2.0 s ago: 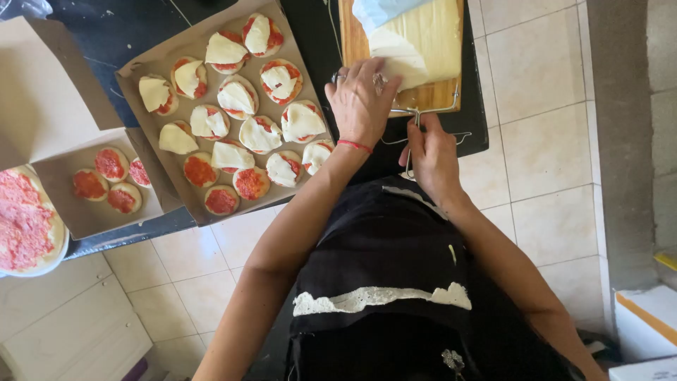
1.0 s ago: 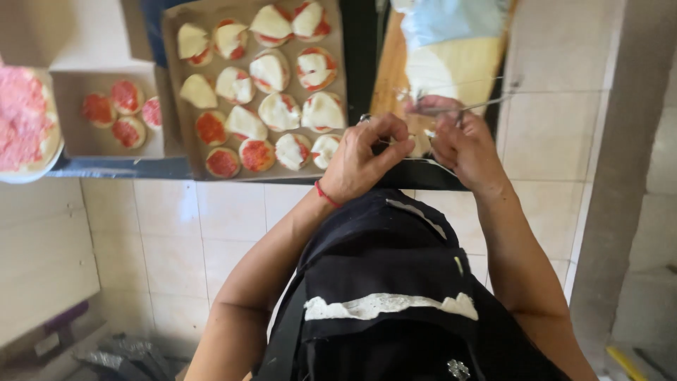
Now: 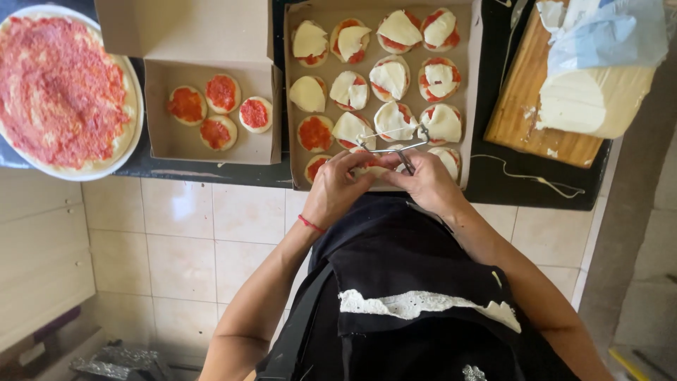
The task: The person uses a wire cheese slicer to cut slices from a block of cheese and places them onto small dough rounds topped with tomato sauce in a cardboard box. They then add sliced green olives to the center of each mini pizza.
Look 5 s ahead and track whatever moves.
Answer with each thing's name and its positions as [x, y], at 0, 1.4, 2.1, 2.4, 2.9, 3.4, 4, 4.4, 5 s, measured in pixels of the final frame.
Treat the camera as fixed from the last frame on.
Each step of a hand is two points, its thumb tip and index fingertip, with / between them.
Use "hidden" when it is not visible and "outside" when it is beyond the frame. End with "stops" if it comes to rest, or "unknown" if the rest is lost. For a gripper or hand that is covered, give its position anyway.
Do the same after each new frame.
metal wire cheese slicer: [398, 150] [399, 162] [366, 154] [367, 155] [466, 140] [593, 131] [586, 137] [585, 164] [545, 140]
small torn white cheese slice: [374, 170] [367, 161] [356, 162] [356, 163] [365, 160] hidden hidden hidden hidden
left hand: [377, 178]/[378, 159] [365, 158]/[357, 158] [356, 181]/[354, 169] [354, 181]/[353, 173] [360, 176]/[357, 167] [455, 161]/[463, 151] [603, 94]/[633, 102] [622, 103]/[619, 107] [501, 172]/[502, 144]
right hand: [377, 177]/[379, 161] [382, 185]/[384, 178] [363, 173]/[362, 169] [356, 172]/[364, 166] [459, 154]/[444, 145] [586, 144]/[559, 149] [578, 146]/[567, 148] [577, 177]/[560, 181] [501, 159]/[508, 141]

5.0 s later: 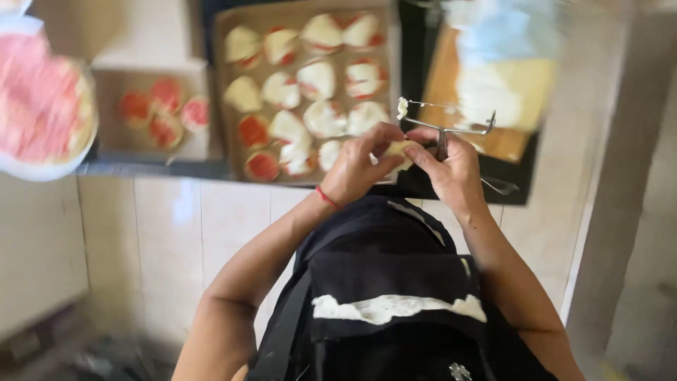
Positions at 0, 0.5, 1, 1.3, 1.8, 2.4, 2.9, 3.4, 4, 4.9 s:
metal wire cheese slicer: [442, 130] [266, 141] [342, 99] [471, 123] [493, 115] [493, 146] [493, 133] [317, 119] [256, 111] [238, 125]
white cheese slice: [398, 150] [266, 166] stops
white cheese slice: hidden hidden hidden hidden hidden hidden [442, 143] [294, 156] [239, 141] [241, 140]
left hand: [405, 162]/[403, 135] [256, 167]/[244, 161] [254, 166]/[252, 165] [253, 168]/[251, 160] [454, 110]/[458, 103] [498, 84]/[509, 87] [441, 154]/[440, 127] [290, 161]/[280, 140] [235, 145]/[222, 130] [196, 176]/[197, 172]
right hand: [404, 149]/[412, 132] [265, 161]/[267, 159] [340, 122]/[335, 119] [466, 137]/[455, 138] [483, 125]/[472, 130] [485, 156]/[478, 162] [447, 148]/[465, 123] [305, 149]/[302, 137] [244, 134]/[245, 123] [246, 139]/[242, 133]

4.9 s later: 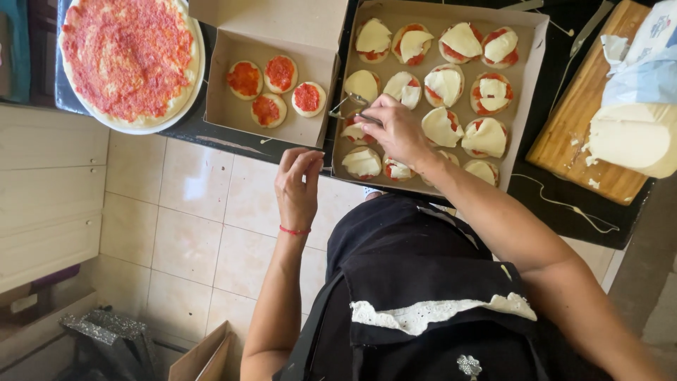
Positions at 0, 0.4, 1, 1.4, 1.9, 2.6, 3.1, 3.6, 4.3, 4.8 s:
metal wire cheese slicer: [357, 114] [359, 107] [545, 137] [604, 165] [648, 174] [662, 168] [642, 164] [628, 182] [663, 146] [333, 85]
broad white cheese slice: hidden hidden hidden hidden hidden hidden hidden hidden [548, 129] [322, 123]
left hand: [318, 159]/[320, 156] [361, 154]/[357, 153] [374, 134]/[375, 132] [364, 134]/[379, 129] [434, 135]/[442, 128] [632, 144]/[643, 144] [670, 131]/outside [676, 139]/outside [578, 129]/[595, 110] [298, 123]/[293, 117]
right hand: [362, 130]/[358, 123] [365, 115]/[362, 110] [535, 156]/[526, 148] [599, 179]/[584, 170] [633, 189]/[617, 185] [646, 180]/[632, 177] [635, 174]/[619, 178] [617, 193]/[607, 196] [609, 150]/[614, 132] [324, 120]/[325, 103]

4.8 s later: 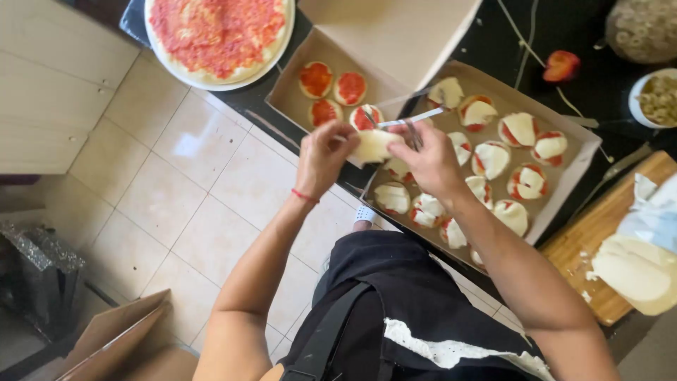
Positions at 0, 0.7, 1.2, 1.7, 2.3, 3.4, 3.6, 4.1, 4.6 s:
metal wire cheese slicer: [408, 121] [370, 84] [432, 110] [433, 111] [546, 118] [608, 323] [616, 322] [613, 323] [639, 372]
broad white cheese slice: [373, 146] [351, 126] [351, 96] [348, 90] stops
small white cheese scrap: hidden hidden hidden [399, 132] [376, 121] [361, 125] stops
left hand: [359, 140]/[356, 132] [355, 117]/[350, 115] [360, 87]/[361, 83] [358, 76]/[361, 65] [372, 119]/[372, 119] [360, 114]/[364, 108] [427, 149]/[436, 149] [636, 310]/[638, 311] [615, 313]/[620, 306]
right hand: [387, 148]/[393, 132] [347, 112]/[345, 103] [404, 133]/[408, 122] [402, 139]/[416, 109] [522, 131]/[523, 123] [609, 331]/[596, 324] [614, 328]/[601, 322] [611, 329]/[593, 321] [638, 380]/[619, 371]

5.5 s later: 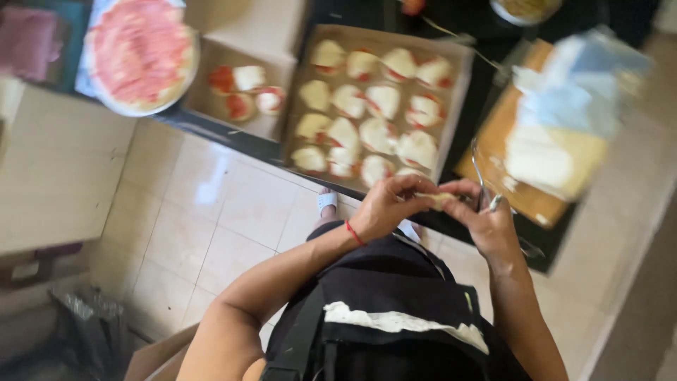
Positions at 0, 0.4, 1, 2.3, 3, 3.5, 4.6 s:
metal wire cheese slicer: [483, 188] [259, 136] [216, 95] [401, 159] [533, 207] [541, 210] [596, 258]
folded white cheese slice: [438, 199] [244, 157] [227, 111] [236, 109] stops
left hand: [436, 205]/[436, 191] [216, 153]/[220, 145] [158, 128]/[154, 126] [229, 97]/[226, 95] [230, 101]/[228, 102] [448, 165]/[458, 162] [536, 223]/[544, 210]
right hand: [437, 201]/[442, 185] [248, 159]/[248, 152] [217, 111]/[219, 106] [391, 172]/[397, 171] [528, 215]/[519, 218] [536, 220]/[529, 217] [593, 263]/[586, 257]

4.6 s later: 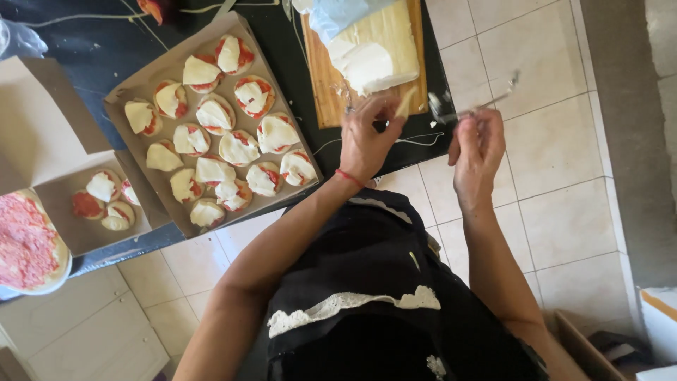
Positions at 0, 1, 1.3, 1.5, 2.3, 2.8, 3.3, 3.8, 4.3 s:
metal wire cheese slicer: [471, 111] [72, 247] [35, 209] [45, 223] [63, 209] [42, 190] [105, 188] [174, 159] [416, 150]
small white cheese slice: [405, 104] [71, 254] [41, 225] [48, 233] [62, 218] hidden hidden hidden [73, 208]
left hand: [404, 119]/[400, 104] [70, 239]/[65, 233] [24, 272]/[28, 268] [34, 278]/[35, 281] [34, 278]/[24, 282] [56, 215]/[53, 220] [63, 219]/[57, 204] [48, 224]/[31, 211] [175, 203]/[171, 191]
right hand: [470, 119]/[464, 115] [79, 264]/[76, 256] [47, 225]/[46, 219] [54, 232]/[36, 214] [72, 212]/[59, 205] [43, 200]/[32, 188] [107, 201]/[104, 188] [181, 180]/[176, 166] [413, 160]/[401, 155]

